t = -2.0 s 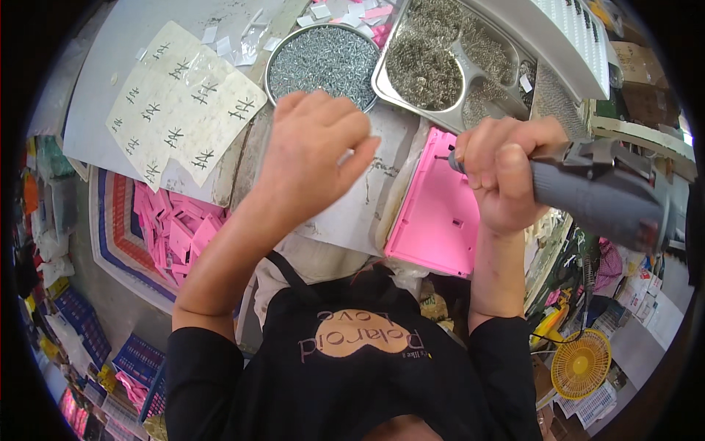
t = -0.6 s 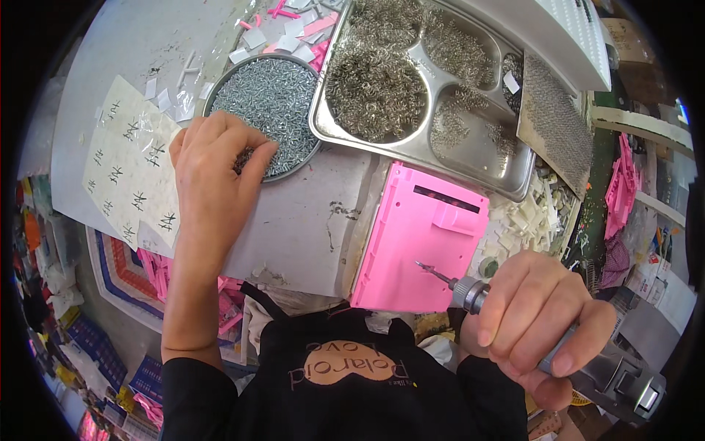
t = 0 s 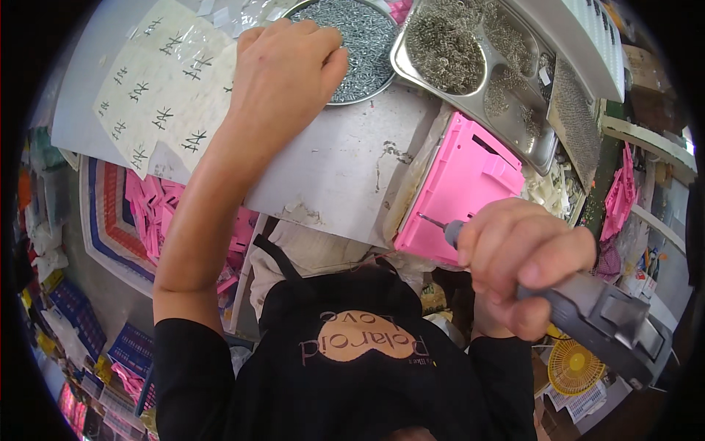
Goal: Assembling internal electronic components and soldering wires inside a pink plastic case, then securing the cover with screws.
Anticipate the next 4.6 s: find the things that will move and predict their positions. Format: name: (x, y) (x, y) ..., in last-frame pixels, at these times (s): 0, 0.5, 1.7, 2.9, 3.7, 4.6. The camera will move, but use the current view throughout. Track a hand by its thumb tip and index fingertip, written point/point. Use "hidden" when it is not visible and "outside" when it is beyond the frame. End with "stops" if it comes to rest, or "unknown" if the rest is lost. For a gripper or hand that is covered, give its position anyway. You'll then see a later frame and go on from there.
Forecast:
gray electric screwdriver: (573, 303) (587, 318) (502, 378) (633, 273) (628, 304) (608, 202)
left hand: (343, 53)/(330, 55) (395, 176)/(402, 164) (347, 195)/(359, 181) (454, 177)/(460, 161) (438, 190)/(452, 181) (438, 241)/(450, 204)
right hand: (498, 330)/(522, 280) (554, 370)/(570, 304) (413, 351)/(443, 330) (633, 284)/(634, 227) (613, 350)/(628, 286) (546, 155)/(542, 150)

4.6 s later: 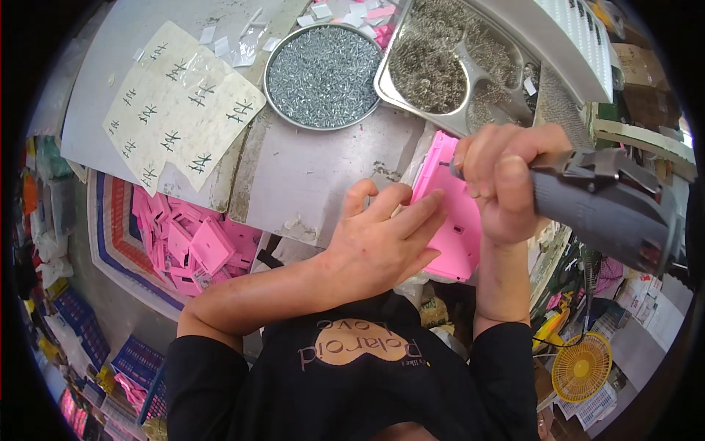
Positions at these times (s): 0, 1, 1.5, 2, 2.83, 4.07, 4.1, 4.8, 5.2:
gray electric screwdriver: (578, 201) (627, 283) (624, 253) (587, 199) (644, 309) (616, 411) (618, 408) hidden hidden
pink plastic case: (449, 212) (449, 212) (449, 212) (449, 212) (450, 212) (366, 176) (268, 170) hidden hidden
left hand: (427, 253)/(437, 217) (441, 193)/(450, 188) (438, 201)/(453, 163) (431, 243)/(439, 216) (482, 189)/(490, 167) (292, 147)/(261, 101) (188, 141)/(147, 108) (168, 226)/(158, 228) (171, 212)/(149, 210)
right hand: (507, 162)/(509, 158) (626, 318)/(628, 258) (619, 262)/(613, 215) (498, 158)/(507, 152) (613, 237)/(615, 219) (618, 347)/(628, 326) (620, 347)/(629, 325) (538, 255)/(583, 213) (444, 306)/(447, 296)

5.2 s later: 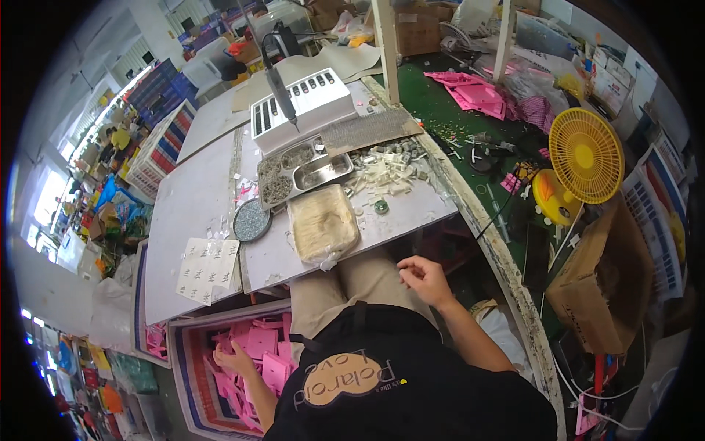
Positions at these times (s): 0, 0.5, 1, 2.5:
left hand: (232, 342)/(217, 344) (274, 281)/(268, 271) (280, 269)/(278, 270) (288, 290)/(279, 290)
right hand: (402, 272)/(399, 266) (396, 277)/(395, 274) (393, 261)/(391, 258) (480, 114)/(470, 87)

